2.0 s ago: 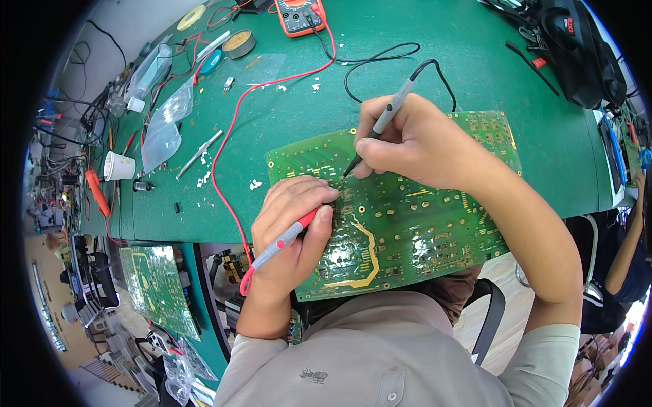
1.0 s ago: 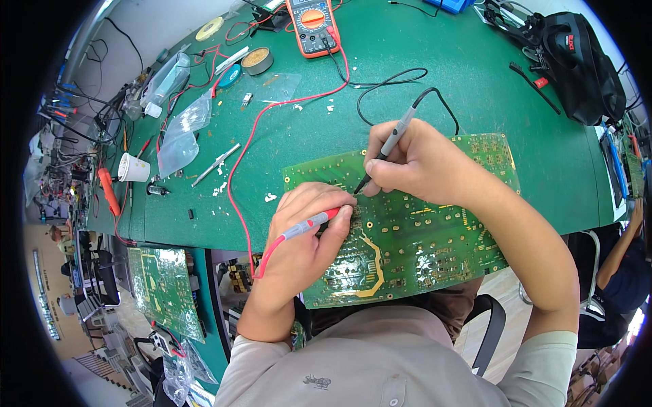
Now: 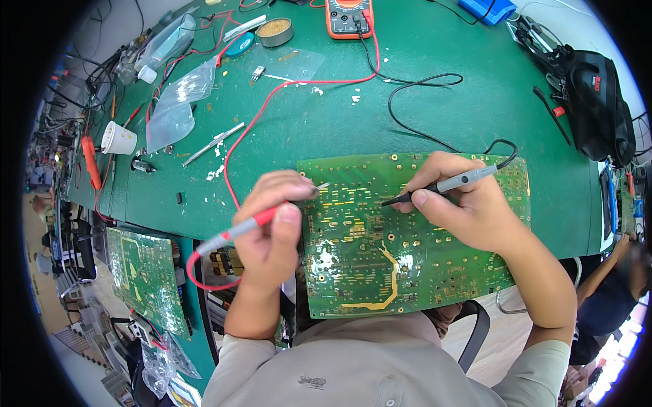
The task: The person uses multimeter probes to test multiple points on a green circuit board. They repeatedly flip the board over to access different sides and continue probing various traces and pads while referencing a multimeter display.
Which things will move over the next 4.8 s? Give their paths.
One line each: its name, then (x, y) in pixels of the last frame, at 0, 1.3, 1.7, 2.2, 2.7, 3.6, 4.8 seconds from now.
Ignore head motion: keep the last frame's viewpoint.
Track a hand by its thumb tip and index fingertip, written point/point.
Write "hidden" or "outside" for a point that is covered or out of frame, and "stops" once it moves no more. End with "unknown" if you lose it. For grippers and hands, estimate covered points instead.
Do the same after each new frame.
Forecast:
large green circuit board: (418, 234) (418, 234) (418, 234) (418, 234) (411, 238) (423, 194) (415, 90)
red and grey multimeter probe: (253, 223) (248, 220) (246, 218) (244, 209) (241, 202) (228, 185) (262, 182)
black and grey multimeter probe: (440, 187) (449, 186) (436, 174) (439, 149) (424, 255) (516, 200) hidden
left hand: (279, 203)/(293, 184) (288, 221)/(303, 210) (282, 217)/(299, 204) (276, 204)/(293, 193) (268, 188)/(284, 172) (247, 171)/(266, 154) (291, 184)/(311, 187)
right hand: (416, 196)/(417, 196) (431, 194)/(430, 193) (418, 183)/(421, 176) (422, 148)/(418, 144) (408, 292)/(402, 271) (505, 228)/(495, 170) outside/(435, 13)

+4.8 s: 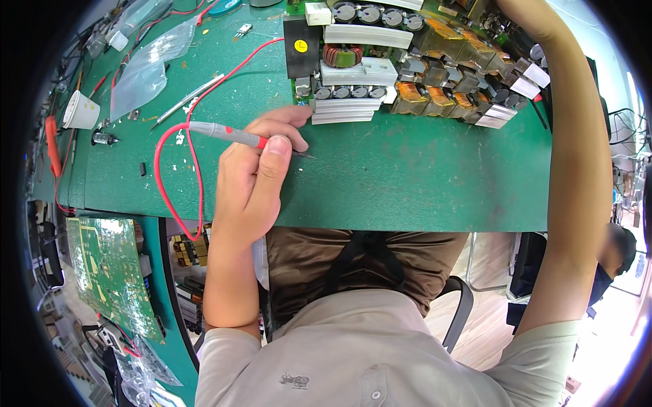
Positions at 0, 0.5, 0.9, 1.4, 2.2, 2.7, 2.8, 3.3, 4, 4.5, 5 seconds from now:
large green circuit board: (413, 56) (410, 50) (421, 109) (428, 197) (422, 201) (420, 201) (416, 201) (416, 201) (413, 204) stops
red and grey multimeter probe: (248, 138) (242, 127) (239, 127) (243, 142) (248, 136) (221, 132) (225, 134) (231, 140) (231, 144) (229, 138) (238, 142)
black and grey multimeter probe: hidden outside (547, 97) (477, 249) (441, 263) (451, 260) (483, 246) (562, 45) (401, 105) (438, 74) (431, 124)
left hand: (284, 137)/(302, 146) (255, 117)/(286, 146) (234, 115)/(254, 144) (239, 127)/(261, 156) (245, 120)/(258, 156) (215, 116)/(249, 150) (217, 115)/(262, 142) (223, 126)/(273, 134) (226, 131)/(278, 129) (221, 131)/(277, 128) (273, 140)/(285, 138)
right hand: outside outside (521, 133)/(509, 111) (457, 255)/(457, 248) (429, 263)/(426, 261) (440, 302)/(438, 254) (542, 287)/(487, 222) (557, 51)/(534, 37) (384, 111)/(371, 101) (475, 51)/(407, 65) (407, 134)/(404, 123)

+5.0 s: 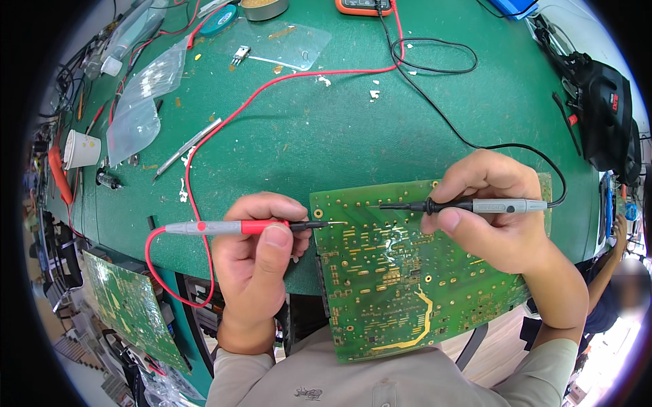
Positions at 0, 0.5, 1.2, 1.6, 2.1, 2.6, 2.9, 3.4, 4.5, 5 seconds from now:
red and grey multimeter probe: (242, 227) (255, 229) (255, 232) (263, 238) (270, 230) (267, 224) (259, 232) (284, 237) (290, 234) (301, 243)
black and grey multimeter probe: (469, 206) (465, 228) (466, 231) (452, 241) (445, 230) (449, 220) (466, 218) (471, 221) (463, 218) (457, 225)
left hand: (281, 229)/(297, 212) (290, 234)/(302, 213) (296, 236)/(305, 222) (307, 238)/(315, 222) (313, 228)/(316, 219) (309, 223)/(314, 209) (311, 231)/(318, 215) (335, 236)/(333, 217) (347, 238)/(344, 223) (352, 239)/(349, 224)
right hand: (439, 216)/(436, 200) (436, 243)/(438, 225) (431, 247)/(436, 232) (427, 250)/(432, 242) (419, 241)/(421, 232) (420, 231)/(426, 219) (436, 230)/(443, 217) (440, 229)/(445, 218) (437, 236)/(449, 229) (432, 238)/(440, 229)

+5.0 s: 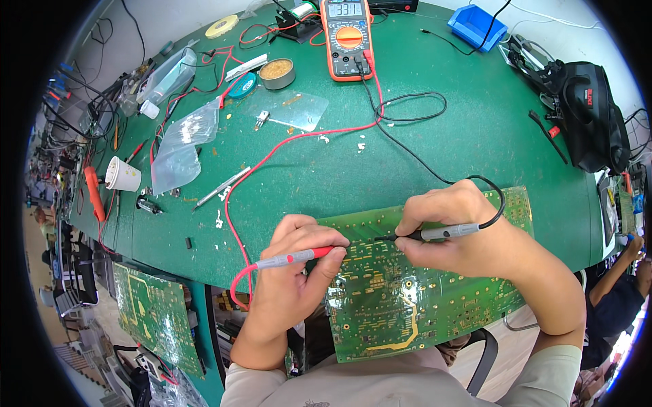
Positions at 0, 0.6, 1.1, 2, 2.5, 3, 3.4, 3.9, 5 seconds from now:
red and grey multimeter probe: (308, 254) (293, 257) (311, 255) (310, 254) (310, 254) (310, 254) (310, 253) (310, 254) (318, 258)
black and grey multimeter probe: (424, 235) (450, 224) (454, 233) (451, 233) (450, 232) (450, 232) (453, 233) (451, 228) (446, 237)
right hand: (405, 246)/(410, 239) (424, 235)/(432, 227) (427, 242)/(432, 234) (427, 240)/(433, 234) (427, 240)/(431, 234) (426, 241)/(433, 234) (428, 240)/(433, 234) (426, 239)/(431, 232) (424, 245)/(432, 237)

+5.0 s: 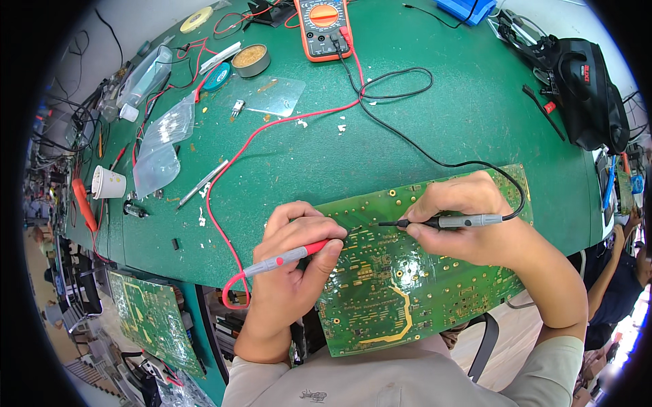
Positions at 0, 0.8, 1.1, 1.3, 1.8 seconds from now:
red and grey multimeter probe: (302, 251) (288, 235) (285, 234) (286, 234) (291, 232)
black and grey multimeter probe: (438, 222) (448, 212) (437, 213) stops
left hand: (342, 242)/(340, 232) (321, 226)/(322, 216) (325, 225)/(323, 214) stops
right hand: (414, 231)/(423, 223) (416, 220)/(421, 213) (406, 217)/(414, 208) stops

